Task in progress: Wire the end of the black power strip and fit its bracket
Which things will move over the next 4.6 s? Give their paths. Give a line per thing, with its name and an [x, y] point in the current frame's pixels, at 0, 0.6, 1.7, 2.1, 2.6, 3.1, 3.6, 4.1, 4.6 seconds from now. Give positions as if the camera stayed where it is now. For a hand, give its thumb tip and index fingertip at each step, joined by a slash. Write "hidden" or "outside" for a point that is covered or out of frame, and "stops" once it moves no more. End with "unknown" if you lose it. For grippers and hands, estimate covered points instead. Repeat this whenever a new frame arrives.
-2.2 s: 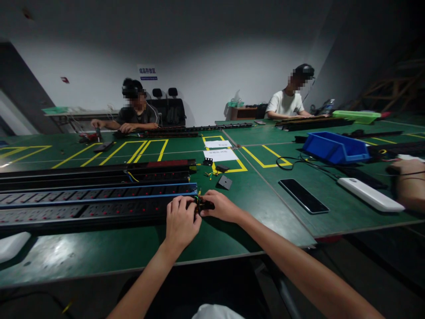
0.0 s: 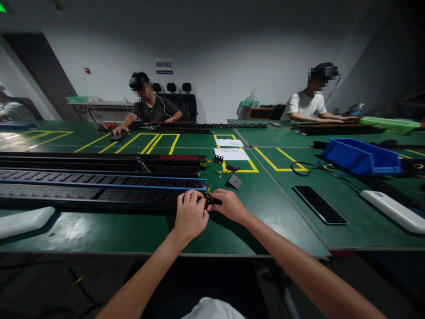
left hand: [205, 210]/[206, 204] [200, 207]/[199, 199] [193, 192]/[196, 191] [193, 194]/[196, 192] [193, 193]/[197, 192] [194, 193]/[197, 192] [195, 194]/[196, 192] [196, 194]/[197, 192] [184, 213]/[184, 218]
right hand: [207, 208]/[212, 205] [207, 209]/[210, 202] [205, 210]/[210, 201] [205, 210]/[210, 201] [205, 209]/[209, 201] [206, 210]/[209, 201] [209, 209]/[210, 201] [215, 195]/[214, 195] [208, 192]/[207, 191]

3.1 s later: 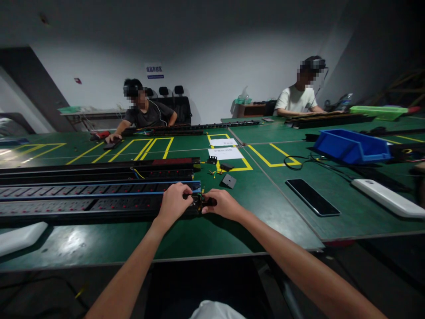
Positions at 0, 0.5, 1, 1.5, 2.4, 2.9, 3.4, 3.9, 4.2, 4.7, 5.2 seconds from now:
small black end bracket: [210, 203] [210, 202] [202, 211] stops
left hand: [189, 196]/[191, 195] [189, 197]/[191, 195] [190, 197]/[192, 195] [178, 217]/[179, 222] [181, 224]/[183, 228] stops
right hand: [202, 212]/[204, 203] [204, 211]/[205, 202] [209, 196]/[209, 197] [202, 194]/[201, 193] [196, 196]/[196, 195] [194, 198]/[194, 198] [195, 197]/[194, 198] [195, 198]/[194, 198] [195, 198]/[194, 198] stops

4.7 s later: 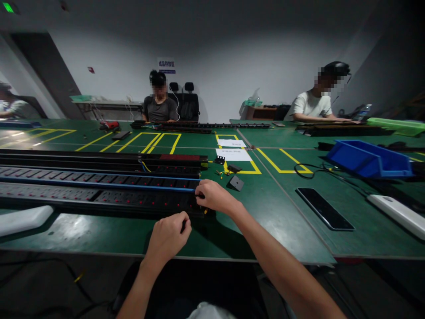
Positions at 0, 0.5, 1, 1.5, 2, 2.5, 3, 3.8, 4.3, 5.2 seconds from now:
right hand: [200, 198]/[198, 199] [199, 198]/[198, 200] [200, 198]/[198, 200] [199, 198]/[197, 200] [201, 199]/[196, 199] [202, 198]/[196, 199] [203, 192]/[198, 193] [213, 209]/[211, 210] [212, 209]/[214, 211] [235, 173]/[233, 167]

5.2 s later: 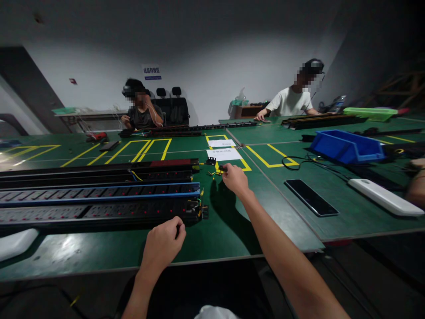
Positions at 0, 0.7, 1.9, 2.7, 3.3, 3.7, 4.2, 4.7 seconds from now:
right hand: [226, 173]/[224, 168] [219, 183]/[221, 178] stops

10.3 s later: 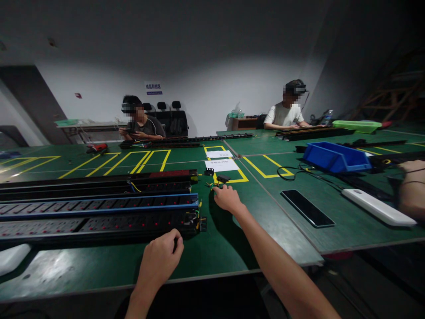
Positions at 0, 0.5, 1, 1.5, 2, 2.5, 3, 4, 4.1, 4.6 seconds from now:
short yellow-green wire: [212, 185] [212, 185] [212, 185] [212, 185] [212, 185] [210, 190] [208, 193] [214, 180] stops
right hand: [217, 194]/[214, 189] [216, 194]/[212, 189] [217, 194]/[212, 189] [217, 194]/[214, 189] [221, 192]/[222, 186] [217, 192]/[217, 188] [217, 194]/[214, 195] [213, 180]/[215, 178] [214, 181]/[215, 177] [217, 180]/[216, 179]

